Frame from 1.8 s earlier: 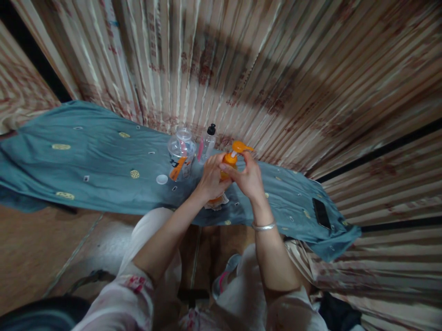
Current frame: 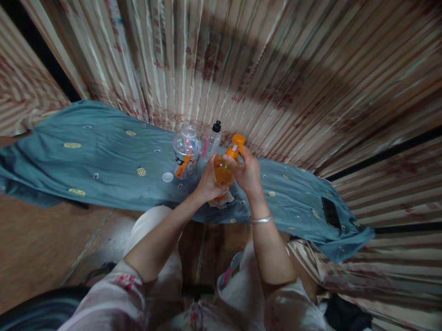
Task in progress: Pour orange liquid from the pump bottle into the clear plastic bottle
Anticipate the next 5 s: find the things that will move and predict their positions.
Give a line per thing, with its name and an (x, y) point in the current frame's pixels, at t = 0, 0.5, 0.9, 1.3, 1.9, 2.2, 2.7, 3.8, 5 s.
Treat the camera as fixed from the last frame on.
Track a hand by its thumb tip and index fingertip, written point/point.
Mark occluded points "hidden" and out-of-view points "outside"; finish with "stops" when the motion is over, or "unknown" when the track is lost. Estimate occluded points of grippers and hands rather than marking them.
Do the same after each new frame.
orange pump bottle: (224, 169) (227, 170) (228, 171) (229, 170) (236, 166) (243, 157) (244, 147) stops
small clear bottle with pink label: (212, 144) (212, 144) (212, 144) (212, 144) (212, 144) (212, 144) (212, 144) (212, 144) (236, 195)
black bottle cap: (217, 126) (217, 126) (217, 126) (217, 126) (217, 126) (217, 126) (217, 126) (217, 126) (256, 182)
left hand: (231, 185)/(220, 154) (229, 185)/(224, 157) (230, 185)/(225, 158) (231, 189)/(223, 156) (235, 189)/(224, 156) (231, 189)/(226, 162) (231, 188)/(230, 165) (220, 179)/(211, 157) (241, 207)/(234, 177)
right hand: (226, 154)/(227, 150) (230, 157)/(233, 153) (231, 158)/(234, 153) (220, 175)/(241, 158) (230, 168)/(242, 160) (242, 151)/(254, 146) (242, 139)/(253, 138) (206, 141)/(224, 129) (243, 182)/(244, 176)

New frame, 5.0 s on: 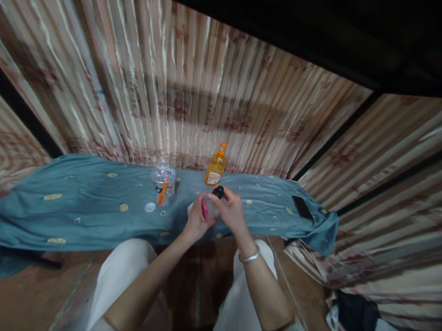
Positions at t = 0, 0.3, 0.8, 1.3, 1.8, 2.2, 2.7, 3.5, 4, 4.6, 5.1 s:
small clear bottle with pink label: (209, 208) (206, 239) (191, 245) (195, 223) (200, 196) (199, 196) (199, 197) (200, 196) (200, 195) (199, 193) (193, 191)
black bottle cap: (218, 192) (216, 223) (196, 235) (208, 210) (217, 175) (212, 176) (215, 175) (218, 175) (220, 171) (221, 180) (216, 189)
left hand: (217, 218)/(207, 194) (215, 252)/(207, 217) (198, 260)/(191, 221) (199, 238)/(191, 208) (202, 205)/(196, 184) (200, 203)/(195, 186) (203, 200)/(198, 185) (204, 200)/(201, 185) (204, 200)/(200, 185) (205, 199)/(195, 181) (202, 198)/(187, 179)
right hand: (209, 195)/(211, 191) (206, 222)/(204, 218) (197, 230)/(201, 219) (198, 213)/(199, 203) (210, 186)/(211, 180) (205, 189)/(211, 183) (212, 193)/(214, 183) (217, 193)/(217, 189) (221, 194)/(221, 186) (223, 191)/(222, 191) (219, 200)/(217, 198)

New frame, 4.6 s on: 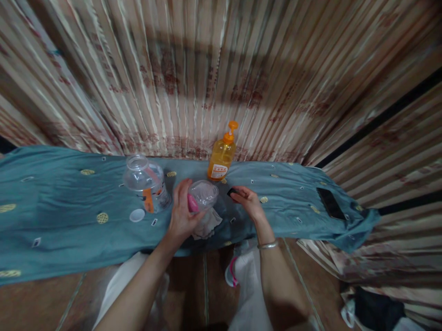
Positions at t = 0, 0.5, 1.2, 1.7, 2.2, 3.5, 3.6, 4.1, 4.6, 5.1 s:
small clear bottle with pink label: (199, 198) (189, 195) (189, 204) (135, 213) (110, 220) (204, 198) (207, 198) (212, 197) (215, 198) (219, 198)
black bottle cap: (232, 192) (223, 197) (216, 202) (216, 202) (216, 202) hidden hidden hidden hidden hidden
large clear bottle with orange label: (146, 184) (146, 184) (146, 184) (146, 184) (147, 184) (238, 200) (239, 201) (250, 199) (259, 200) (266, 201)
left hand: (207, 206)/(191, 181) (203, 206)/(180, 179) (203, 219)/(181, 188) (162, 225)/(129, 198) (144, 223)/(109, 206) (213, 207)/(198, 182) (215, 208)/(200, 183) (220, 209)/(207, 184) (222, 209)/(209, 183) (221, 209)/(214, 184)
right hand: (231, 192)/(230, 190) (226, 199)/(223, 196) (209, 197)/(217, 181) (162, 200)/(172, 178) (140, 203)/(163, 177) (231, 222)/(241, 203) (234, 224)/(243, 204) (251, 220)/(258, 193) (262, 218)/(271, 187) (273, 220)/(278, 189)

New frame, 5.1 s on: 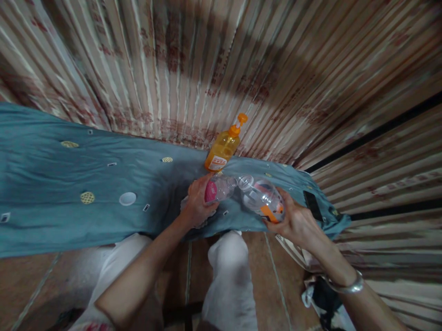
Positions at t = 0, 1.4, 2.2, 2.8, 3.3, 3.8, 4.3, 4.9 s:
large clear bottle with orange label: (263, 200) (270, 203) (271, 202) stops
right hand: (266, 217)/(275, 189) (276, 219)/(283, 191) (279, 217)/(283, 191) stops

